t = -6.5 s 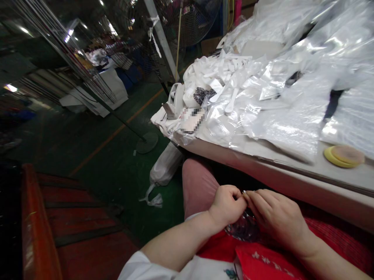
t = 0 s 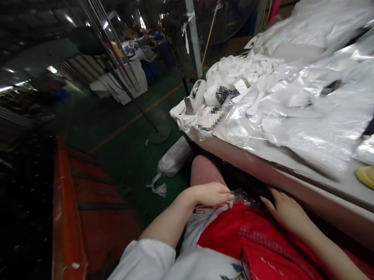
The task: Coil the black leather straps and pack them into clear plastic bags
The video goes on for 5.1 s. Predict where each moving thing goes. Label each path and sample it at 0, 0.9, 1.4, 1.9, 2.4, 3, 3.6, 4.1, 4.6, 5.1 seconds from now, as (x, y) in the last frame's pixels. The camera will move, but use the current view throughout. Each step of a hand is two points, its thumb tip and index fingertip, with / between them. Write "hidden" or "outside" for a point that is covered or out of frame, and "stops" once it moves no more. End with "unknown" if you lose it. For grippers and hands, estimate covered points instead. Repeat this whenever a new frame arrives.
black strap in clear plastic sleeve: (243, 199) (247, 204) (251, 198) (254, 180) (266, 198) (254, 180) (252, 179) (247, 173) (252, 193) (239, 170)
left hand: (238, 198)/(232, 211) (239, 202)/(230, 209) (245, 194)/(238, 207) (246, 170)/(254, 171) (263, 190)/(270, 214) (250, 167)/(254, 158) (249, 163)/(260, 188) (251, 184)/(245, 180) (252, 178)/(252, 202) (227, 150)/(239, 171)
right hand: (262, 198)/(261, 192) (254, 200)/(263, 215) (253, 207)/(252, 206) (276, 177)/(271, 202) (265, 193)/(249, 176) (259, 207)/(259, 221) (255, 187)/(246, 175) (278, 185)/(270, 199) (256, 196)/(248, 189) (248, 194)/(239, 183)

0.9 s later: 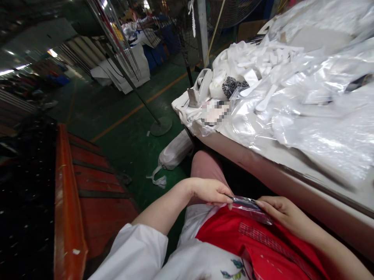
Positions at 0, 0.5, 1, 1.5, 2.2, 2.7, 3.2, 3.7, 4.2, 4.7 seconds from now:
black strap in clear plastic sleeve: (248, 208) (253, 202) (260, 186) (271, 205) (260, 186) (258, 184) (252, 177) (256, 199) (244, 173) (253, 177)
left hand: (240, 207)/(230, 212) (249, 200)/(239, 211) (252, 174)/(260, 175) (271, 200)/(276, 224) (257, 172)/(262, 161) (257, 167)/(267, 196) (257, 190)/(248, 183) (258, 184)/(256, 209) (232, 151)/(245, 175) (264, 190)/(252, 181)
right hand: (256, 204)/(264, 219) (255, 211)/(252, 209) (288, 186)/(278, 211) (270, 199)/(253, 179) (264, 216)/(262, 229) (259, 192)/(249, 177) (288, 194)/(276, 207) (261, 202)/(252, 193) (250, 197)/(241, 184) (283, 196)/(281, 211)

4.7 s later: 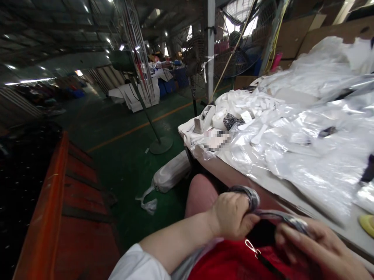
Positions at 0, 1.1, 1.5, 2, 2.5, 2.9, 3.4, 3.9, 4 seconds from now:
black strap in clear plastic sleeve: (251, 202) (232, 174) (217, 161) (207, 160) (232, 172) (264, 230) (252, 234) (257, 247) (261, 245)
left hand: (262, 216)/(251, 207) (230, 157)/(236, 156) (205, 146)/(215, 150) (197, 147)/(206, 151) (241, 179)/(240, 181) (269, 227)/(251, 236) (256, 203)/(256, 232) (265, 223)/(269, 229) (265, 228)/(266, 237)
right hand: (278, 222)/(279, 240) (250, 222)/(243, 249) (252, 225)/(247, 242) (269, 211)/(254, 225) (267, 227)/(264, 240) (272, 231)/(270, 220) (259, 229)/(252, 236) (257, 237)/(255, 240) (257, 243)/(253, 243)

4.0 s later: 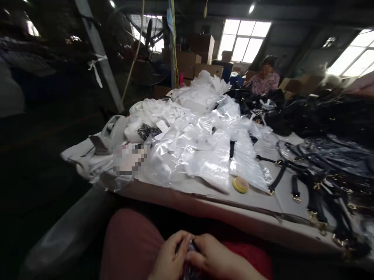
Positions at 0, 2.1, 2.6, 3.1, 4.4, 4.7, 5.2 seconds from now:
black strap in clear plastic sleeve: (191, 258) hidden hidden hidden hidden (159, 279) outside
white serrated plastic tie: hidden hidden (173, 145) (180, 121) (191, 271) (191, 250) (182, 263)
right hand: (188, 260)/(186, 261) (166, 138)/(163, 139) (178, 144)/(172, 143) (177, 126)/(175, 120) outside (202, 262)/outside (193, 252)/(174, 252)

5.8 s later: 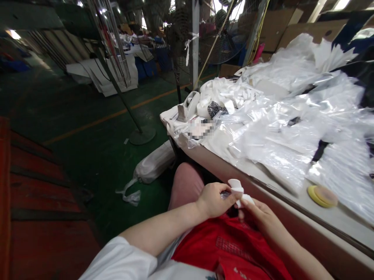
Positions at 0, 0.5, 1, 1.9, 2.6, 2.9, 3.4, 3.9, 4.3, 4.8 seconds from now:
black strap in clear plastic sleeve: (228, 201) (225, 220) (221, 205) (234, 219) (231, 222) (229, 226) (230, 232) (234, 235) (231, 240) (230, 238)
white serrated plastic tie: (240, 194) (237, 211) (256, 190) (284, 153) (302, 147) (300, 148) (312, 168) (251, 188) (232, 210) (229, 211)
left hand: (241, 195)/(233, 199) (251, 200)/(240, 205) (233, 185)/(228, 194) (240, 205)/(237, 213) (240, 204)/(238, 212) (241, 206)/(239, 214) (241, 211)/(240, 217) (245, 220)/(246, 223) (241, 222)/(247, 224) (234, 218)/(243, 223)
right hand: (243, 197)/(242, 214) (235, 219)/(230, 221) (263, 193)/(257, 203) (283, 157)/(290, 161) (296, 153)/(290, 158) (306, 157)/(302, 162) (305, 167)/(302, 179) (270, 190)/(284, 222) (243, 214)/(257, 247) (241, 213)/(254, 245)

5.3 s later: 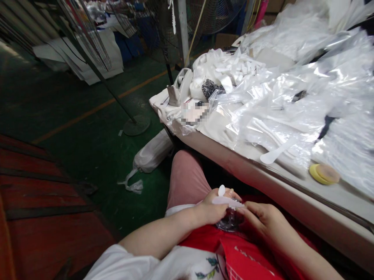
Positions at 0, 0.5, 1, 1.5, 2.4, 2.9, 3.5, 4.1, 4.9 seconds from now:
black strap in clear plastic sleeve: (230, 219) (228, 213) (230, 209) (228, 212) (224, 215) (221, 217) (218, 221) stops
white serrated plastic tie: (230, 202) (237, 188) (277, 119) hidden hidden hidden hidden hidden hidden
white serrated plastic tie: (279, 150) (279, 150) (279, 150) (308, 129) (245, 222) (223, 219) (227, 209) (228, 200) (225, 196)
left hand: (234, 190)/(240, 204) (229, 183)/(235, 199) (234, 190)/(235, 197) (229, 189)/(232, 196) (225, 191)/(228, 197) (220, 197)/(228, 199) (220, 198)/(223, 204) (229, 204)/(228, 209) (226, 196)/(222, 207)
right hand: (236, 214)/(244, 225) (246, 200)/(247, 214) (281, 127)/(274, 137) (304, 142)/(297, 142) (248, 232)/(270, 258) (224, 219)/(237, 238) (232, 208)/(238, 217) (223, 194)/(226, 204) (231, 200)/(226, 197)

